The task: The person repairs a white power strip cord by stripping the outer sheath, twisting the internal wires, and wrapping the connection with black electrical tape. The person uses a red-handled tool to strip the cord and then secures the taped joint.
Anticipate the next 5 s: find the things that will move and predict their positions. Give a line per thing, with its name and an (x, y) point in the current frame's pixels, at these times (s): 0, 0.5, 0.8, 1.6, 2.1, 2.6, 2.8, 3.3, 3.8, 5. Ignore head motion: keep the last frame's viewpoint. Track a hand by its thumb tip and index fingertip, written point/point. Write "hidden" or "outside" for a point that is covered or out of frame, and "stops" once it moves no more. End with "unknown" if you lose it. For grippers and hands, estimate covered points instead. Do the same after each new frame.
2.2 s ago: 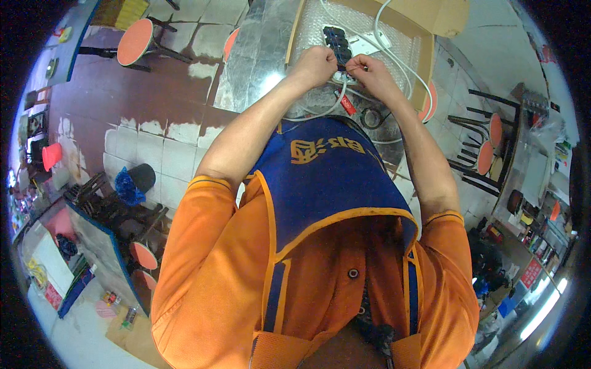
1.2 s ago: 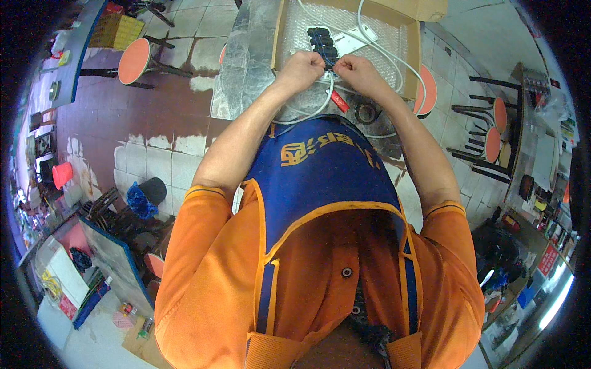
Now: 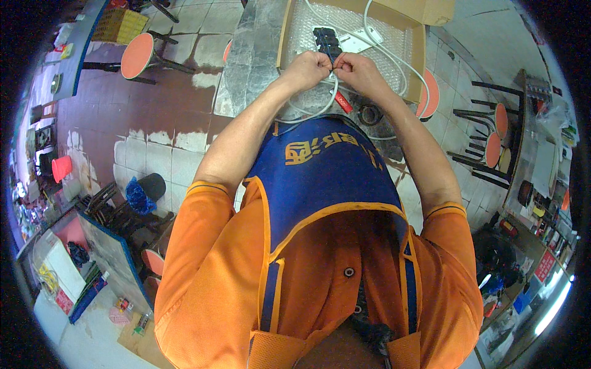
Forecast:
left hand: (328, 71)/(328, 72) (326, 71)/(326, 73) (327, 70)/(327, 72) (326, 69)/(329, 73) (321, 67)/(326, 70) (328, 68)/(325, 66) (329, 65)/(327, 64) (328, 67)/(327, 71) (327, 66)/(329, 68) (316, 71)/(318, 70)

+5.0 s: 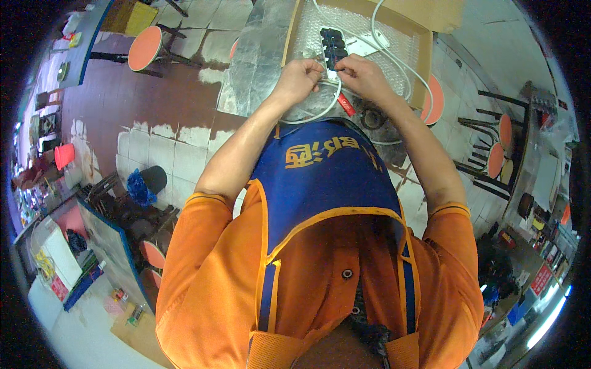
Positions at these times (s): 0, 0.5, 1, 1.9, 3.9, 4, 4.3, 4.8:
white power strip with cord: (334, 50) (334, 49) (332, 49) (332, 49) (332, 62) (332, 62) (335, 62) (343, 59)
left hand: (320, 73)/(322, 72) (310, 79)/(312, 79) (292, 98)/(295, 102) (295, 102)/(298, 102) (302, 86)/(305, 85) (302, 87)/(306, 86) (295, 89)/(299, 87) (261, 106)/(264, 100)
right hand: (338, 75)/(338, 68) (338, 73)/(339, 69) (332, 73)/(340, 68) (332, 72)/(340, 70) (352, 92)/(347, 83) (351, 95)/(346, 86) (356, 89)/(354, 78) (357, 77)/(358, 76)

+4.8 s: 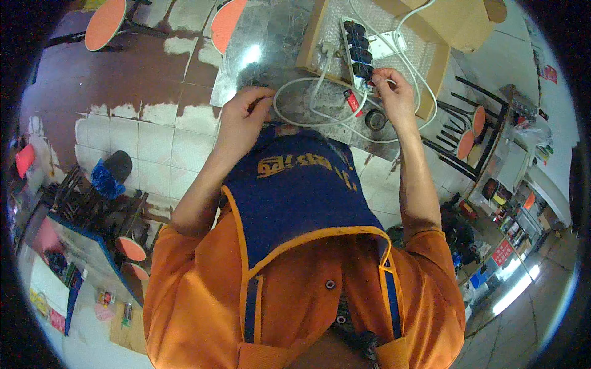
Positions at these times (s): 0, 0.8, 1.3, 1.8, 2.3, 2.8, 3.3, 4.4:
white power strip with cord: (358, 53) (354, 53) (339, 53) (312, 47) (305, 47) (300, 46) (296, 47) (312, 40)
left hand: (269, 101)/(272, 94) (350, 81)/(351, 70) (337, 73)/(327, 58) (319, 101)/(315, 77) (328, 92)/(332, 81) (330, 86)/(329, 80) (325, 81)/(323, 79) (209, 116)/(211, 122)
right hand: (373, 78)/(372, 75) (372, 81)/(369, 76) (354, 70)/(345, 67) (345, 76)/(337, 57) (335, 64)/(327, 51) (330, 64)/(323, 54) (321, 66)/(315, 55) (411, 75)/(404, 80)

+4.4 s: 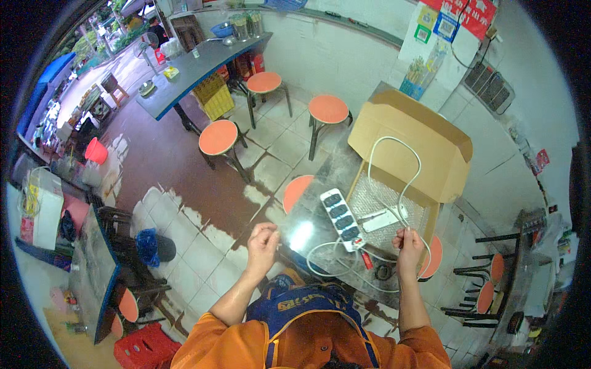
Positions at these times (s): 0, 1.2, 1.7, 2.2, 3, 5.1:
black-framed eyeglasses: (333, 15) (333, 15) (333, 15) (333, 15) (336, 19) (238, 285)

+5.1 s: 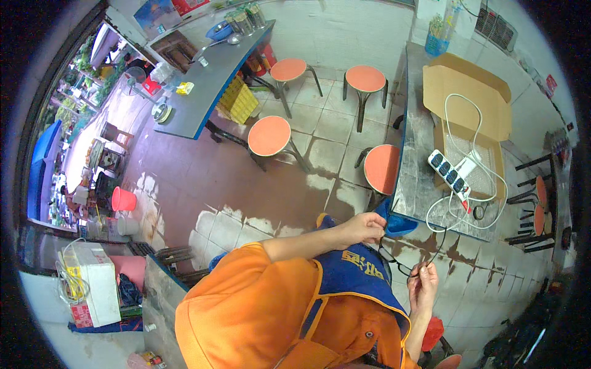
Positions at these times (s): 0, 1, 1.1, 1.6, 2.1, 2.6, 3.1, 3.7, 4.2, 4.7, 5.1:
black-framed eyeglasses: (403, 264) (368, 326) (366, 331) (402, 338) (459, 286) (522, 240) hidden hidden hidden hidden hidden
left hand: (383, 232)/(386, 227) (368, 248)/(369, 246) (381, 250)/(381, 249) (418, 267)/(417, 264) (455, 273)/(457, 253) (522, 238)/(527, 219) (518, 332)/(516, 314) (453, 198)/(451, 193) (457, 189)/(457, 189) (456, 190)/(455, 189) (455, 194)/(455, 190)
right hand: (422, 267)/(423, 269) (367, 330)/(364, 332) (364, 334)/(362, 336) (403, 345)/(400, 346) (474, 288)/(473, 284) (542, 258)/(543, 255) unknown

